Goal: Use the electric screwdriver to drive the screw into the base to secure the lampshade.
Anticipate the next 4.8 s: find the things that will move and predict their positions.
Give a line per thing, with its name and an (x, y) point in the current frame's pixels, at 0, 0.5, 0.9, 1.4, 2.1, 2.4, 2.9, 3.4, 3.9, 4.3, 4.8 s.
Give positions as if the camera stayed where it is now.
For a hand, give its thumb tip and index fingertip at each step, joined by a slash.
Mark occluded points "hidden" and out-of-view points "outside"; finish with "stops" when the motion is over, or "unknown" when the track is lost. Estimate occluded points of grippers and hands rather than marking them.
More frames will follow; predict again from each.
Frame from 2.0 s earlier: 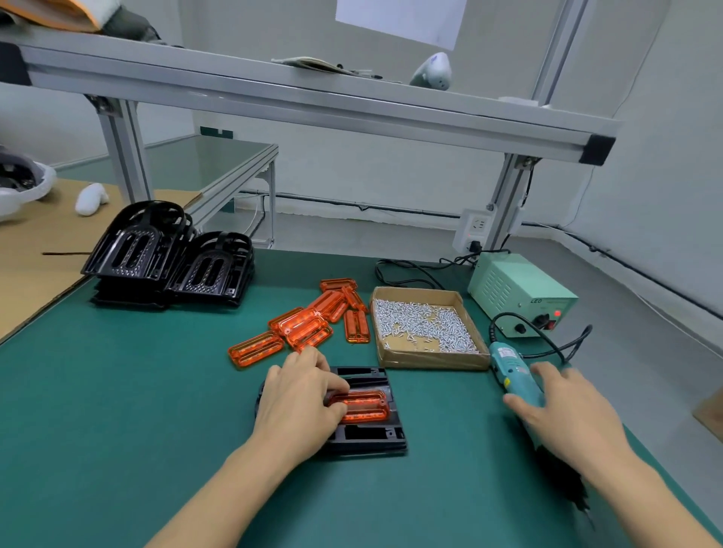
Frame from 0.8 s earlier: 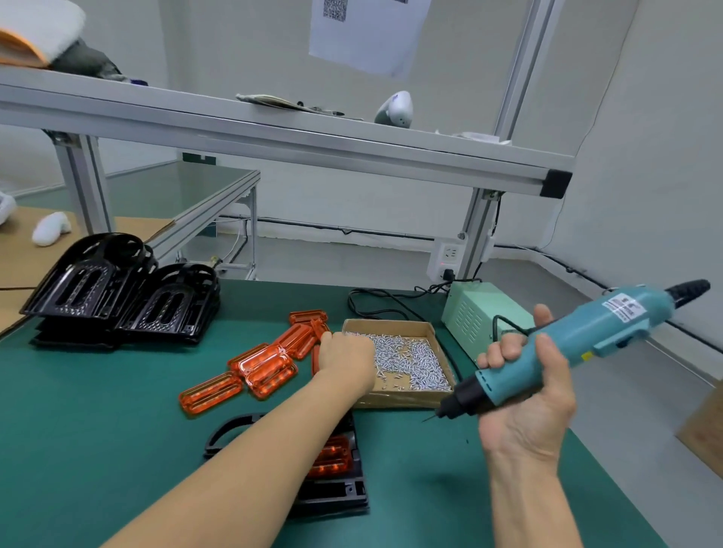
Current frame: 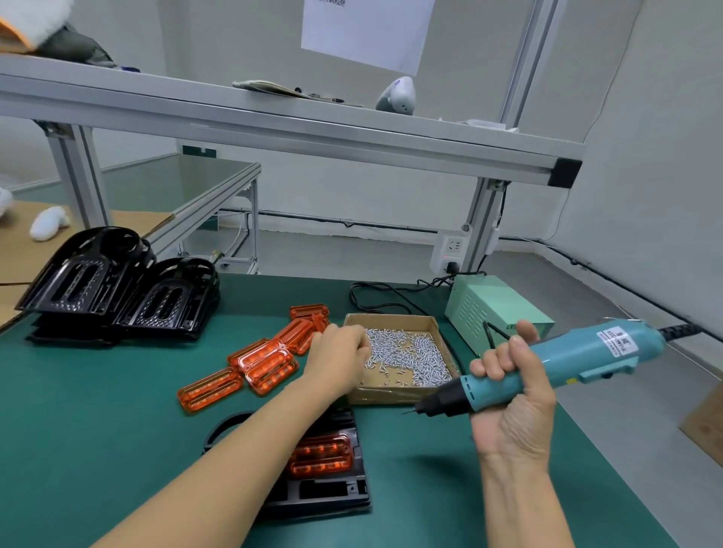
teal electric screwdriver: (551, 364) (526, 353) (501, 335) (483, 330) (481, 335) (483, 338) (446, 325) (418, 328) (393, 318) (403, 323) (393, 321)
small silver screw: hidden (320, 374) (315, 383) (310, 384) (323, 392) (324, 393) (338, 443) (334, 448) (330, 452) stops
left hand: (365, 341)/(369, 352) (311, 373)/(322, 369) (310, 390)/(320, 379) (310, 393)/(318, 381) (318, 397)/(326, 391) (316, 394)/(329, 388) (300, 432)/(350, 432) (297, 440)/(350, 433) (301, 439)/(351, 434) stops
right hand: (504, 337)/(517, 323) (489, 319)/(503, 315) (458, 294)/(473, 297) (434, 288)/(450, 292) (422, 303)/(439, 294) (427, 306)/(443, 300) (390, 323)/(403, 311) (366, 333)/(375, 321) (339, 337)/(343, 322) (348, 338)/(359, 328) (340, 343)/(345, 322)

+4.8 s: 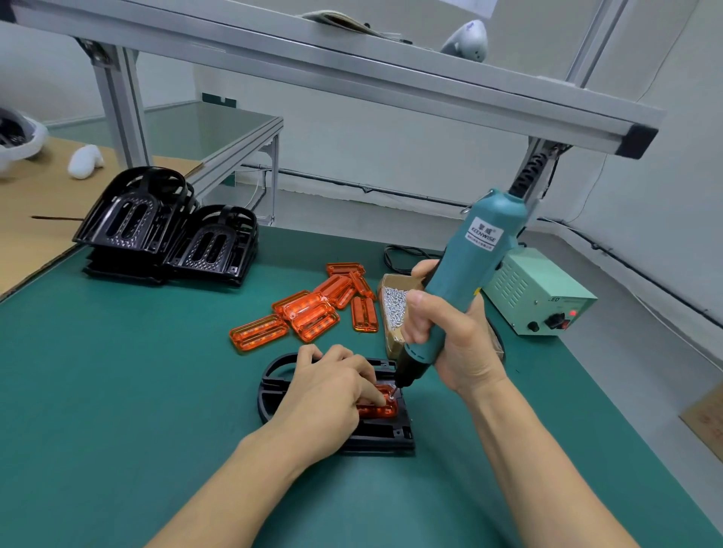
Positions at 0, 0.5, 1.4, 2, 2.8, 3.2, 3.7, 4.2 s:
teal electric screwdriver: (462, 277) (571, 316) (573, 322) (572, 325) (569, 322) (573, 328) (558, 297) (553, 296)
left hand: (353, 383)/(397, 385) (364, 379)/(398, 385) (400, 320)/(401, 317) (399, 313)/(402, 315) (393, 305)/(397, 313) (359, 330)/(366, 329) (365, 344)/(374, 335) (369, 352)/(377, 340)
right hand: (405, 295)/(412, 274) (507, 294)/(527, 286) (512, 301)/(532, 294) (510, 303)/(529, 297) (510, 302)/(527, 296) (522, 299)/(542, 295) (516, 264)/(538, 262) (508, 263)/(529, 255)

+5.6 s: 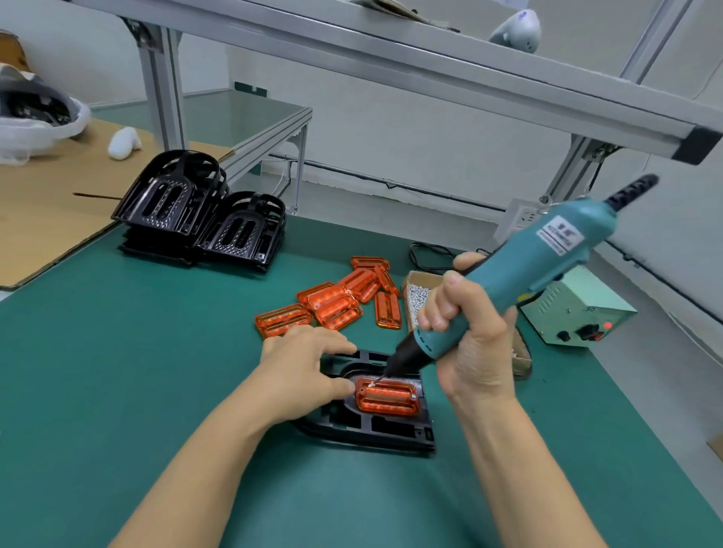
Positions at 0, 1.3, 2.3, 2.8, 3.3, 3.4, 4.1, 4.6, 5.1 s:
teal electric screwdriver: (508, 277) (429, 262) (435, 270) (428, 265) (431, 263) (471, 259) (703, 429) (628, 450) (606, 445)
left hand: (358, 377)/(360, 338) (351, 381)/(372, 351) (345, 378)/(368, 352) (345, 375)/(370, 352) (344, 375)/(370, 352) (344, 374)/(371, 350) (369, 381)/(373, 386) (369, 381)/(372, 388) (370, 382)/(370, 392)
right hand: (439, 278)/(454, 264) (376, 278)/(385, 262) (368, 293)/(381, 284) (365, 288)/(378, 275) (367, 288)/(382, 267) (399, 274)/(419, 248) (642, 386)/(679, 416) (572, 416)/(621, 439) (554, 393)/(595, 428)

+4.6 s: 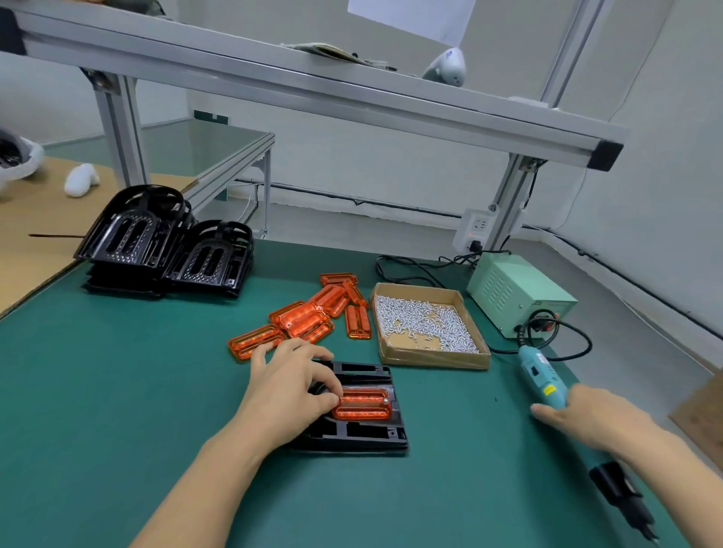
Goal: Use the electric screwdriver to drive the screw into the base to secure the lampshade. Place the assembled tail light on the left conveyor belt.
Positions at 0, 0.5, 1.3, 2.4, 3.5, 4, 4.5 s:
teal electric screwdriver: (576, 424) (558, 422) (543, 398) (543, 398) hidden hidden hidden
black plastic base: (337, 409) (340, 407) (339, 408) (327, 409) outside outside outside
orange lampshade: (361, 403) (361, 403) (361, 403) (357, 408) (53, 369) outside outside
left hand: (343, 390)/(345, 397) (343, 391)/(343, 400) (337, 385)/(344, 390) (269, 354)/(289, 335) (60, 383)/outside outside outside
right hand: (530, 401)/(572, 416) (513, 382)/(551, 409) (381, 362)/(362, 334) (346, 371)/(335, 354) (121, 345)/(108, 297) outside outside

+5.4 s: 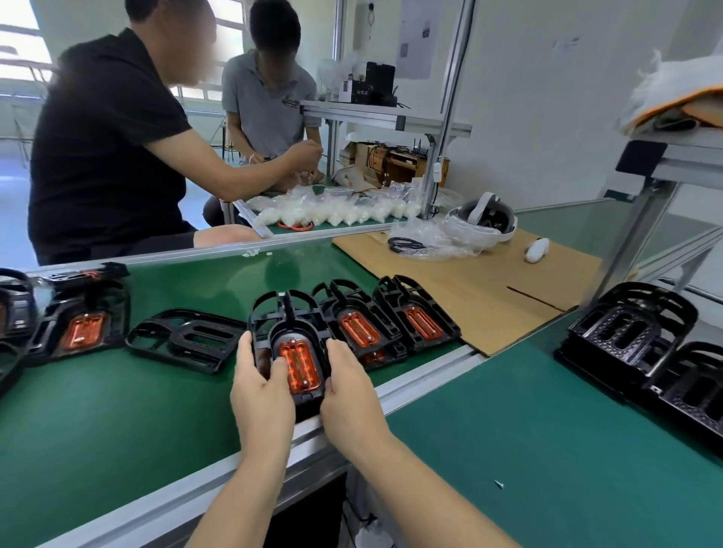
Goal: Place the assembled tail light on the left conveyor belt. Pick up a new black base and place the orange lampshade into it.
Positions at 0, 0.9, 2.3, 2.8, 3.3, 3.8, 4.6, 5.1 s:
black plastic base: (291, 353) (292, 340) (307, 343) hidden hidden hidden hidden hidden
orange lampshade: (298, 366) (297, 349) (310, 351) hidden hidden hidden hidden hidden
black plastic base: (695, 384) (695, 384) (695, 384) (695, 384) (715, 391) outside outside outside
left hand: (277, 355)/(245, 324) (276, 343)/(261, 317) (473, 373)/(464, 328) (688, 395)/(655, 339) (687, 411)/(692, 362) (674, 402)/(679, 361) outside outside
right hand: (334, 384)/(323, 347) (337, 394)/(327, 333) (500, 420)/(509, 369) (718, 454)/outside outside outside outside outside

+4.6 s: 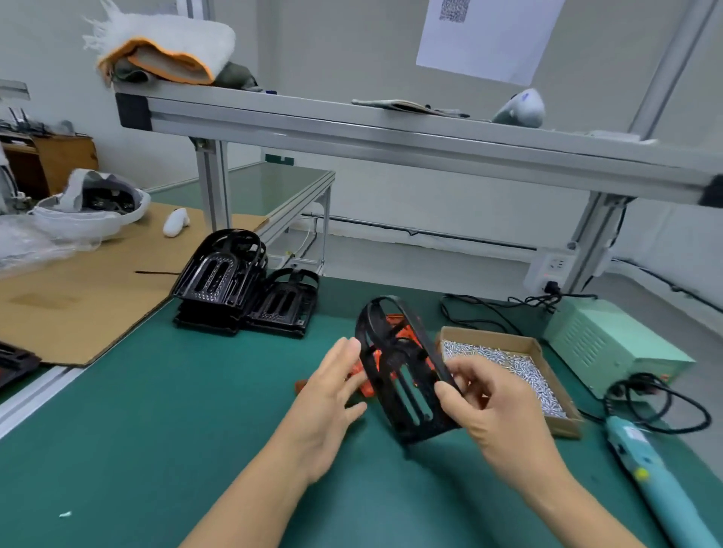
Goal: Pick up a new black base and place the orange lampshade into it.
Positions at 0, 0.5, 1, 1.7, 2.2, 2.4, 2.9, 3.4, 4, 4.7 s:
black plastic base: (404, 371) (386, 446) (396, 469) (401, 480) stops
orange lampshade: (374, 370) (374, 370) (373, 367) (392, 400) (411, 397) (422, 404) (435, 411) (433, 417) (428, 474) (423, 474)
left hand: (356, 344)/(370, 332) (356, 410)/(363, 382) (364, 413)/(371, 388) (379, 368)/(391, 362) (390, 396)/(391, 370) (404, 405)/(402, 379) (412, 411)/(407, 387) (385, 415)/(386, 378) (396, 455)/(407, 418) (413, 466)/(412, 435)
right hand: (433, 387)/(436, 386) (415, 531)/(412, 491) (358, 376)/(385, 344) (403, 433)/(372, 338) (433, 442)/(427, 383) (448, 431)/(443, 388) (461, 446)/(454, 395) (462, 452)/(455, 411) (446, 496)/(447, 458) (453, 482)/(443, 457)

